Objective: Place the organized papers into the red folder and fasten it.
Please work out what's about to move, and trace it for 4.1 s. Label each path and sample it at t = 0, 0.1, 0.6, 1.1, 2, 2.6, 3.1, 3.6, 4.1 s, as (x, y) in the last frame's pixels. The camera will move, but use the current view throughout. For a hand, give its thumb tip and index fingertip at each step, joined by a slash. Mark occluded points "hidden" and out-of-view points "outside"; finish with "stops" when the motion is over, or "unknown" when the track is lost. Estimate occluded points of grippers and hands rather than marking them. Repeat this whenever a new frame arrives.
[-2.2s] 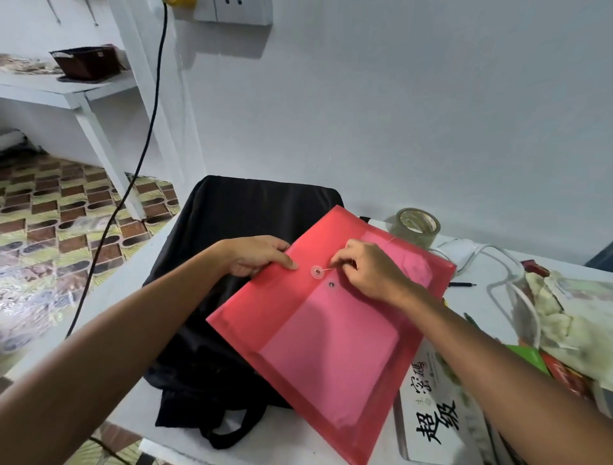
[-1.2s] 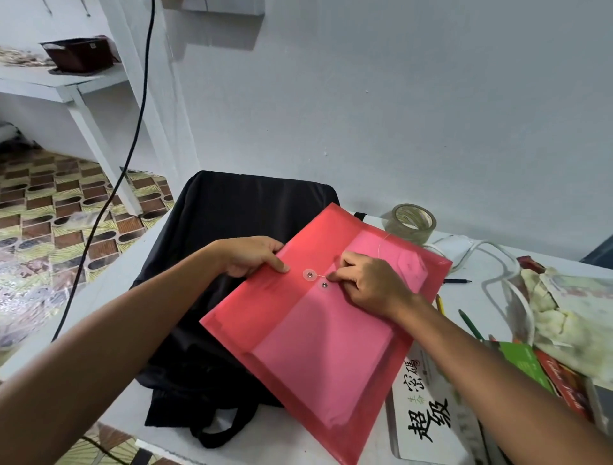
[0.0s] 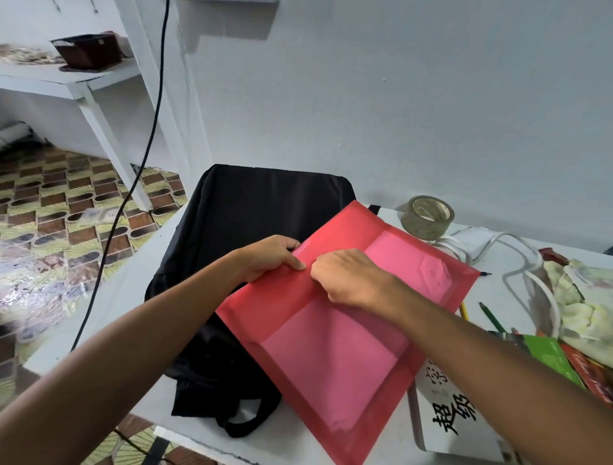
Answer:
left hand: (302, 270)/(309, 263) (301, 271)/(309, 265) (302, 273)/(310, 267) (303, 275)/(311, 267) (299, 274)/(314, 270) (297, 271)/(312, 267) (298, 270)/(314, 264) (292, 278)/(311, 274) (298, 278)/(313, 272)
right hand: (327, 270)/(315, 272) (328, 276)/(316, 285) (333, 263)/(330, 261) (321, 270)/(323, 266) (314, 261)/(314, 258) (339, 265)/(336, 269) (357, 287)/(356, 295) (317, 282)/(312, 291) (324, 266)/(319, 277)

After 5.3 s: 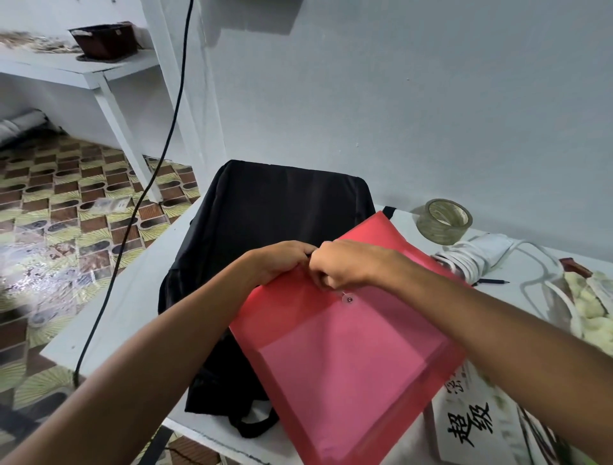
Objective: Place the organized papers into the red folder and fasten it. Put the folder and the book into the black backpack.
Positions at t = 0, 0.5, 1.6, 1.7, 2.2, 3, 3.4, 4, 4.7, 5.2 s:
red string-tie folder: (352, 336) (353, 335) (353, 338) (354, 339) (356, 339) (351, 341) (347, 332) (366, 318) (454, 429) (510, 454)
black backpack: (261, 240) (261, 240) (261, 240) (261, 240) (261, 240) (261, 240) (261, 240) (261, 240) (254, 343) (331, 364)
left hand: (307, 276)/(327, 275) (312, 272)/(327, 271) (314, 269)/(328, 272) (319, 269)/(327, 272) (318, 272)/(331, 268) (318, 272)/(336, 263) (333, 252)/(355, 245) (342, 217)/(362, 197) (265, 332)/(264, 336) (352, 154)/(352, 162)
right hand: (331, 276)/(324, 289) (352, 268)/(343, 279) (336, 275)/(326, 276) (340, 269)/(331, 276) (342, 279)/(348, 276) (375, 248)/(377, 228) (425, 265)/(407, 254) (467, 346)/(434, 303) outside outside

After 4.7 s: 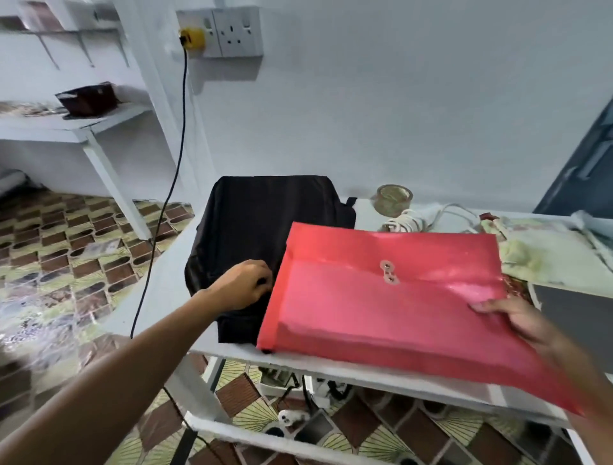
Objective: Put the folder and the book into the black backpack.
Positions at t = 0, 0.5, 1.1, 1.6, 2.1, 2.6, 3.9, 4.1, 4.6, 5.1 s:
red string-tie folder: (393, 299) (417, 297) (446, 279) (408, 297) (422, 303) (414, 302) (311, 260) (302, 257) (291, 274) (282, 277)
black backpack: (263, 251) (304, 240) (300, 252) (296, 253) (286, 257) (280, 258) (297, 265) (294, 264) (282, 262) (274, 256)
left hand: (268, 286)/(268, 290) (307, 148)/(308, 153) (310, 160)/(311, 168) (323, 170)/(323, 170) (279, 225)/(302, 208) (283, 273)/(287, 227) (280, 216)/(296, 196) (275, 217)/(292, 192) (273, 230)/(260, 205) (268, 227)/(275, 226)
right hand: (489, 325)/(457, 312) (516, 311)/(502, 315) (543, 241)/(549, 244) (497, 296)/(481, 284) (513, 302)/(503, 291) (495, 296)/(477, 283) (338, 283)/(329, 265) (327, 278)/(319, 256) (304, 279)/(296, 266) (320, 284)/(312, 283)

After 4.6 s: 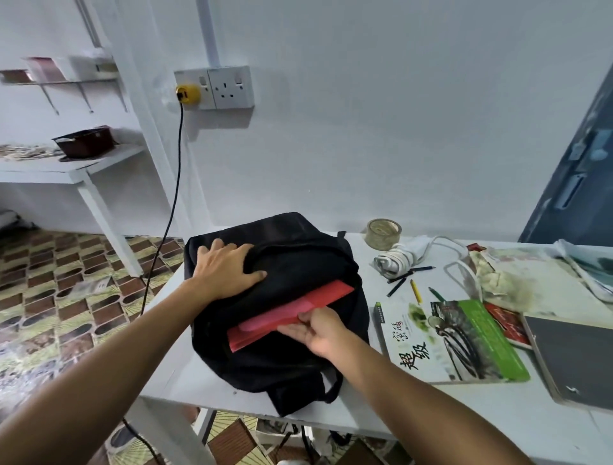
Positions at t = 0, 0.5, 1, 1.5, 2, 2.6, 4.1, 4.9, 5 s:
black backpack: (276, 302) (270, 296) (274, 296) (276, 301) (277, 302) (280, 279) (306, 290) stops
green and white book: (450, 340) (450, 340) (444, 343) (449, 342) (441, 283) (296, 260) hidden hidden hidden
gray notebook: (579, 360) (579, 360) (579, 360) (579, 360) (579, 360) (579, 360) outside (588, 328) (508, 320)
left hand: (266, 272)/(253, 247) (262, 269)/(268, 268) (300, 362)/(314, 312) (281, 334)/(291, 317) (270, 264)/(277, 266) (275, 171)/(285, 171) (314, 273)/(326, 274) (314, 252)/(326, 254) (313, 232)/(328, 233)
right hand: (298, 320)/(290, 308) (314, 326)/(306, 326) (443, 328)/(472, 317) (464, 338)/(499, 329) (471, 286)/(472, 278) (313, 265)/(316, 261) (589, 331)/(578, 323) (486, 301)/(458, 289) (430, 296)/(402, 286)

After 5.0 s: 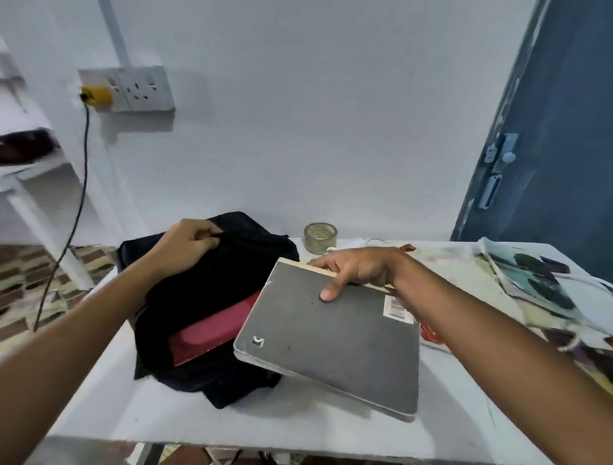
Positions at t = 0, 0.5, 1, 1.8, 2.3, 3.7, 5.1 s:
black backpack: (211, 305) (196, 291) (194, 288) (199, 296) (207, 301) (204, 304) (187, 290)
gray notebook: (333, 336) (215, 290) (206, 288) hidden hidden hidden hidden
worn cream book: (469, 283) (469, 283) (469, 283) (469, 283) (451, 286) (318, 298) (221, 277)
left hand: (217, 242)/(228, 243) (193, 201)/(207, 201) (189, 195)/(200, 197) (213, 248)/(223, 244) (234, 294)/(244, 295) (230, 269)/(241, 268) (194, 192)/(209, 190)
right hand: (325, 304)/(304, 294) (222, 254)/(228, 247) (230, 298)/(207, 288) (357, 260)/(353, 262) (463, 300)/(475, 302) (346, 283)/(321, 270) (230, 282)/(209, 272)

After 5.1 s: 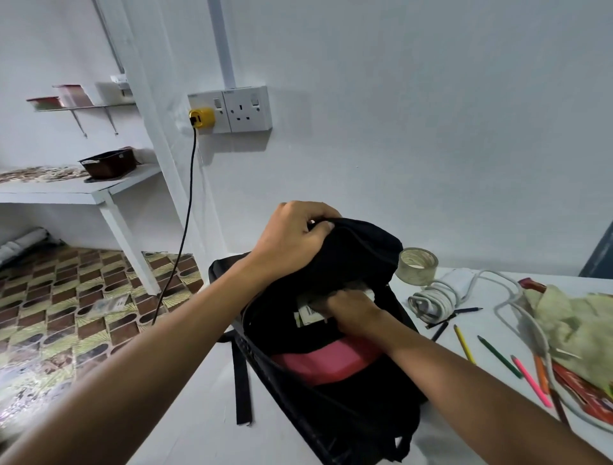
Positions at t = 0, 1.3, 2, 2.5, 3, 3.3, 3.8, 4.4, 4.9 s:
black backpack: (321, 336) (318, 333) (317, 336) (317, 338) (332, 339) (346, 344) (326, 341) (327, 338) (328, 327)
worn cream book: (321, 307) hidden hidden hidden hidden hidden hidden (313, 319) hidden
teal book with tree cover: hidden outside outside outside (421, 361) (350, 326) (330, 306) (321, 302) (327, 299)
left hand: (327, 221)/(343, 219) (356, 319)/(361, 312) (359, 330)/(361, 329) (359, 329)/(366, 323) (324, 237)/(336, 231) (331, 215)/(348, 210) stops
right hand: (335, 316)/(311, 302) outside outside outside (461, 289)/(437, 283) (396, 300)/(384, 300) (348, 317)/(354, 291) (344, 299)/(355, 286) (312, 319)/(317, 307)

